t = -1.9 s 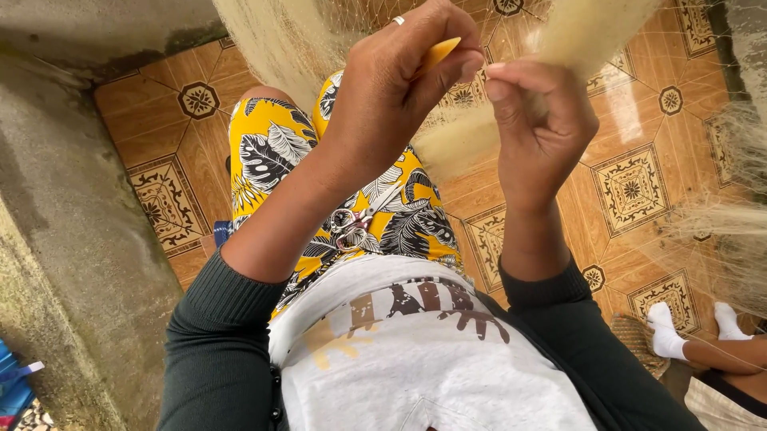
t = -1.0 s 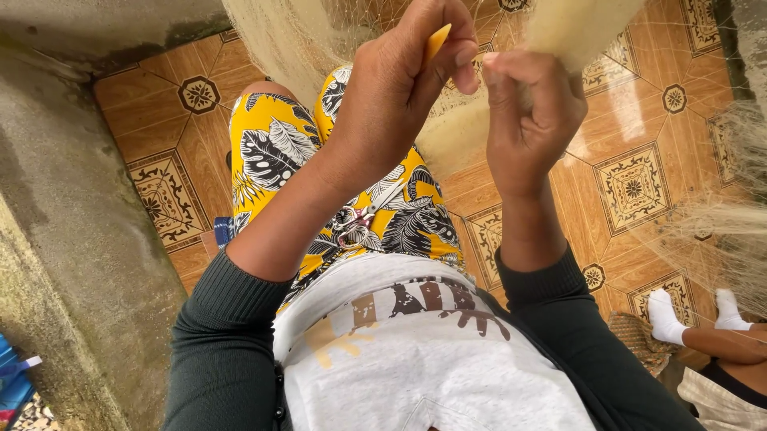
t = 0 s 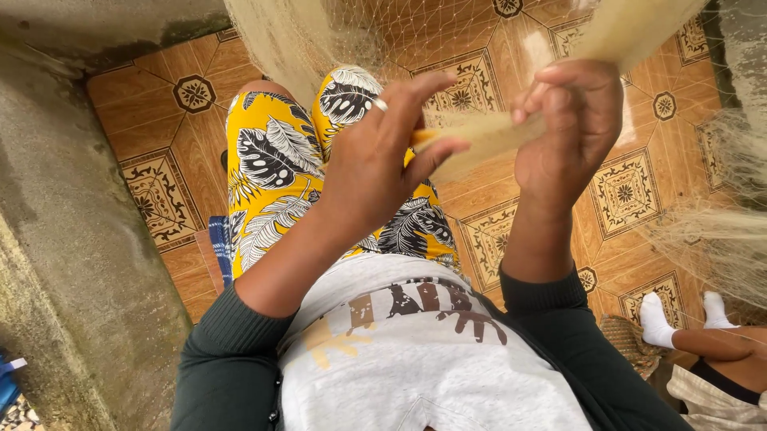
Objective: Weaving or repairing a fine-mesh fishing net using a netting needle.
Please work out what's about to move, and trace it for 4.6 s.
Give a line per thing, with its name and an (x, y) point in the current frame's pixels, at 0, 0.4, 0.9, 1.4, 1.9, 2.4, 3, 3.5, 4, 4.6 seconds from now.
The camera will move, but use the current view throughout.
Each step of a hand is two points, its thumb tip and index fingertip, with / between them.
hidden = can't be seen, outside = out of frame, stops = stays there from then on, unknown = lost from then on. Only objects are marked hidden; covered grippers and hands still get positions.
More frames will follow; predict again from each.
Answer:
yellow netting needle: (417, 139) (389, 220) (397, 223) (407, 240) (436, 198) (468, 30) (458, 26) (437, 166) (416, 206) (411, 199)
pale fine-mesh fishing net: (593, 62) (583, 65) (582, 70) (580, 69) (565, 71) (567, 75) (563, 74) (556, 74) (558, 75) (552, 79)
left hand: (464, 145)/(447, 83) (447, 220)/(459, 212) (459, 216)/(457, 210) (462, 231)/(467, 236) (489, 165)/(532, 179) (537, 11)/(541, 52) outside/(535, 35) (505, 149)/(519, 145) (458, 169)/(480, 164) (451, 166)/(468, 161)
right hand: (554, 91)/(549, 87) (538, 87)/(532, 93) (523, 92)/(518, 97) (513, 98)/(516, 98) (493, 93)/(499, 94) (490, 101)/(504, 64) (477, 100)/(479, 98) (480, 120)/(487, 97) (494, 111)/(497, 90) (495, 112)/(493, 98)

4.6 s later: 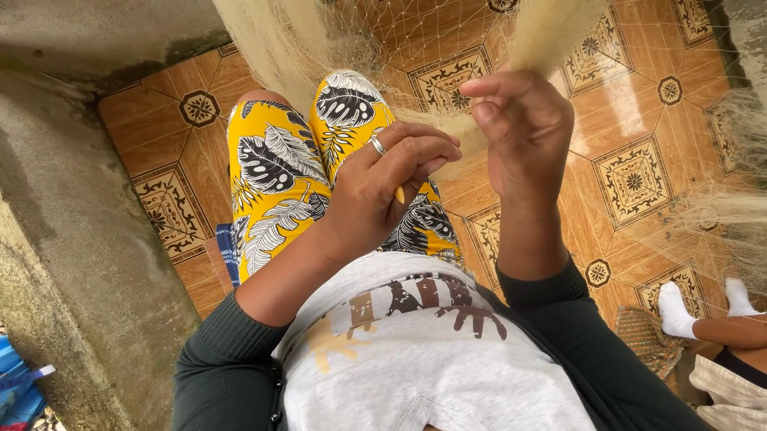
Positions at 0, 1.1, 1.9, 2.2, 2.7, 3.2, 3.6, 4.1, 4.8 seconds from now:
yellow netting needle: (399, 193) (386, 171) (308, 73) (352, 124) (382, 105) (473, 110) (552, 219) (395, 106) (283, 80)
pale fine-mesh fishing net: (531, 67) (531, 67) (535, 59) (537, 63) (526, 73) (519, 71) (538, 47) (522, 47) (508, 49)
left hand: (435, 159)/(453, 152) (432, 144)/(452, 145) (300, 86)/(338, 25) (414, 91)/(409, 101) (449, 91)/(446, 100) (530, 188)/(530, 163) (595, 294)/(610, 305) (396, 107)/(417, 81) (387, 68)/(432, 77)
right hand: (478, 104)/(475, 90) (471, 105)/(475, 103) (474, 92)/(480, 92) (471, 95)/(478, 94) (461, 112)/(469, 105) (508, 86)/(525, 117) (498, 90)/(491, 93) stops

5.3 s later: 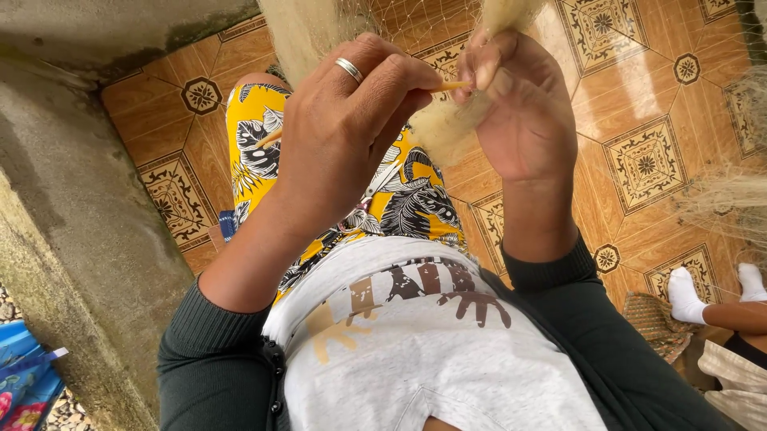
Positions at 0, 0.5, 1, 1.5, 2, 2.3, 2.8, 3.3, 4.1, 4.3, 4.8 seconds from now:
yellow netting needle: (360, 108) (408, 107) (414, 121) (260, 113) (326, 161) (331, 163) (339, 161) (339, 179) (383, 208) (386, 214) (399, 202)
pale fine-mesh fishing net: (501, 29) (502, 26) (515, 24) (517, 18) (519, 25) (512, 30) (512, 36) (513, 40) (513, 46) stops
left hand: (428, 80)/(431, 80) (450, 103)/(455, 100) (454, 129)/(485, 120) (290, 129)/(317, 104) (395, 130)/(402, 127) (404, 121)/(412, 120) (397, 117)/(419, 119) (413, 133)/(426, 127) (468, 202)/(491, 184) (452, 201)/(498, 192) (485, 201)/(503, 206)
right hand: (492, 78)/(490, 81) (488, 78)/(485, 83) (477, 75)/(473, 74) (447, 52)/(449, 55) (448, 59)/(447, 59) (442, 70)/(438, 70) (439, 85)/(442, 80) (443, 81)/(445, 84) (487, 85)/(453, 101) (485, 85)/(458, 113) (462, 85)/(458, 117)

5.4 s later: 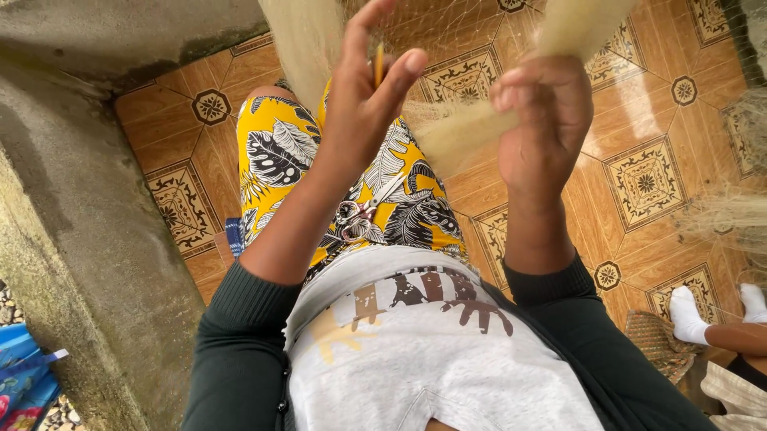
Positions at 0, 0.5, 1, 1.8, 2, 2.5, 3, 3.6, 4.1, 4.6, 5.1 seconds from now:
yellow netting needle: (379, 69) (366, 76) (375, 98) (368, 163) (389, 171) (380, 158) (377, 152) (384, 107) (403, 62) (397, 167) (386, 162)
pale fine-mesh fishing net: (561, 54) (583, 44) (565, 47) (572, 56) (571, 55) (555, 51) (559, 49) (530, 56) (522, 63) (540, 57) (533, 59)
left hand: (421, 57)/(400, 5) (409, 67)/(394, 84) (419, 82)/(399, 93) (439, 137)/(433, 126) (455, 153)/(454, 147) (436, 137)/(437, 138) (443, 139)/(442, 144) (445, 88)/(449, 102) (463, 44)/(484, 53) (429, 162)/(456, 150) (419, 161)/(447, 146)
right hand: (522, 84)/(515, 87) (545, 70)/(538, 79) (518, 69)/(501, 58) (515, 77)/(507, 64) (521, 81)/(513, 68) (508, 91)/(507, 92) (508, 86)/(508, 89) (469, 95)/(471, 93) (458, 101)/(464, 105) (493, 93)/(475, 88) (481, 92)/(467, 87)

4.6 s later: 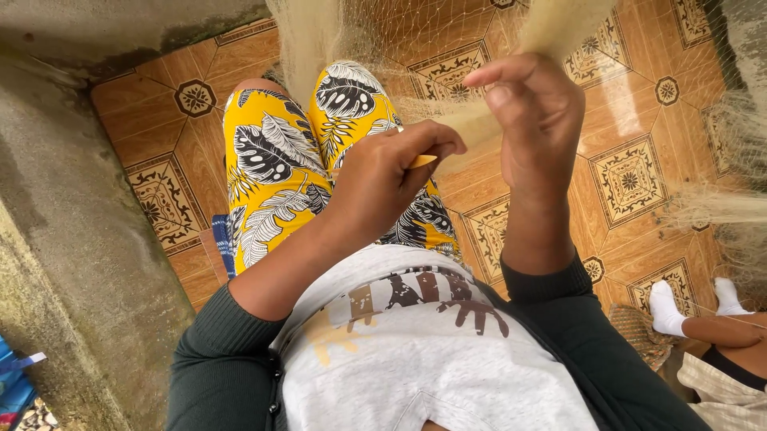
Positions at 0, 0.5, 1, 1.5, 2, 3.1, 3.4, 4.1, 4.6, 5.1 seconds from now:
yellow netting needle: (395, 164) (383, 158) (382, 161) (379, 155) (334, 133) (422, 121) (445, 130) (412, 213) (400, 182) (425, 146)
pale fine-mesh fishing net: (546, 53) (540, 54) (565, 63) (574, 52) (561, 56) (556, 60) (550, 59) (562, 42) (577, 58) (605, 81)
left hand: (429, 159)/(457, 147) (417, 158)/(447, 142) (414, 157)/(442, 140) (434, 140)/(451, 129) (433, 132)/(410, 42) (467, 123)/(455, 121) (485, 136)/(485, 115) (436, 229)/(471, 209) (466, 166)/(466, 136) (457, 122)/(472, 121)
right hand: (496, 88)/(478, 83) (485, 87)/(470, 82) (498, 83)/(504, 68) (516, 87)/(553, 68) (527, 106)/(559, 75) (524, 124)/(546, 95) (528, 125)/(539, 92) (518, 102)/(549, 75) (530, 96)/(532, 100) (540, 99)/(545, 77)

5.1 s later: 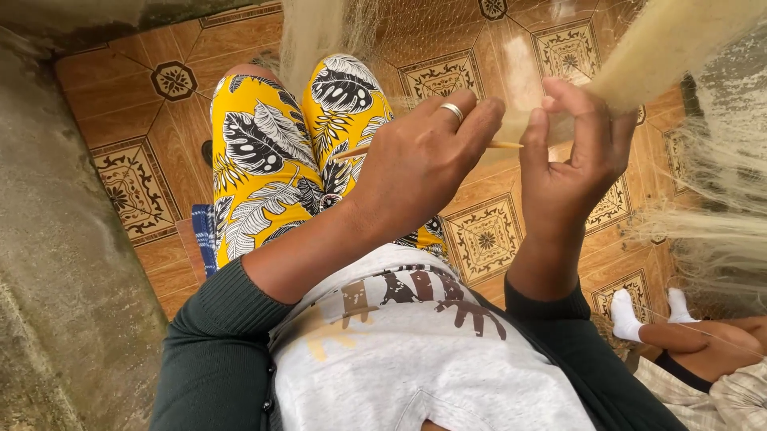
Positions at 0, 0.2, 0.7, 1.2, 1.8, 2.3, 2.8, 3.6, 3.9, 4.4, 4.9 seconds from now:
yellow netting needle: (431, 145) (433, 140) (440, 148) (430, 168) (426, 172) (426, 169) (326, 79) (311, 63) (390, 119) (379, 105) (304, 136)
pale fine-mesh fishing net: (609, 93) (618, 97) (604, 92) (591, 93) (576, 90) (567, 87) (554, 88) (559, 86) (553, 89) (572, 86) (572, 76)
left hand: (465, 124)/(481, 123) (467, 122)/(480, 121) (473, 129)/(484, 134) (500, 157)/(498, 151) (475, 153)/(488, 149) (481, 155)/(489, 135) (287, 54)/outside (305, 33)/(331, 15) (421, 104)/(430, 97) (392, 105)/(404, 81) (306, 136)/(315, 96)
right hand: (544, 106)/(553, 85) (546, 114)/(569, 81) (532, 109)/(536, 93) (531, 118)/(522, 107) (532, 118)/(510, 118) (516, 113)/(502, 118) (496, 113)/(484, 121) (498, 107)/(488, 116) (490, 110)/(481, 114) (516, 107)/(505, 113) (520, 88)/(511, 96)

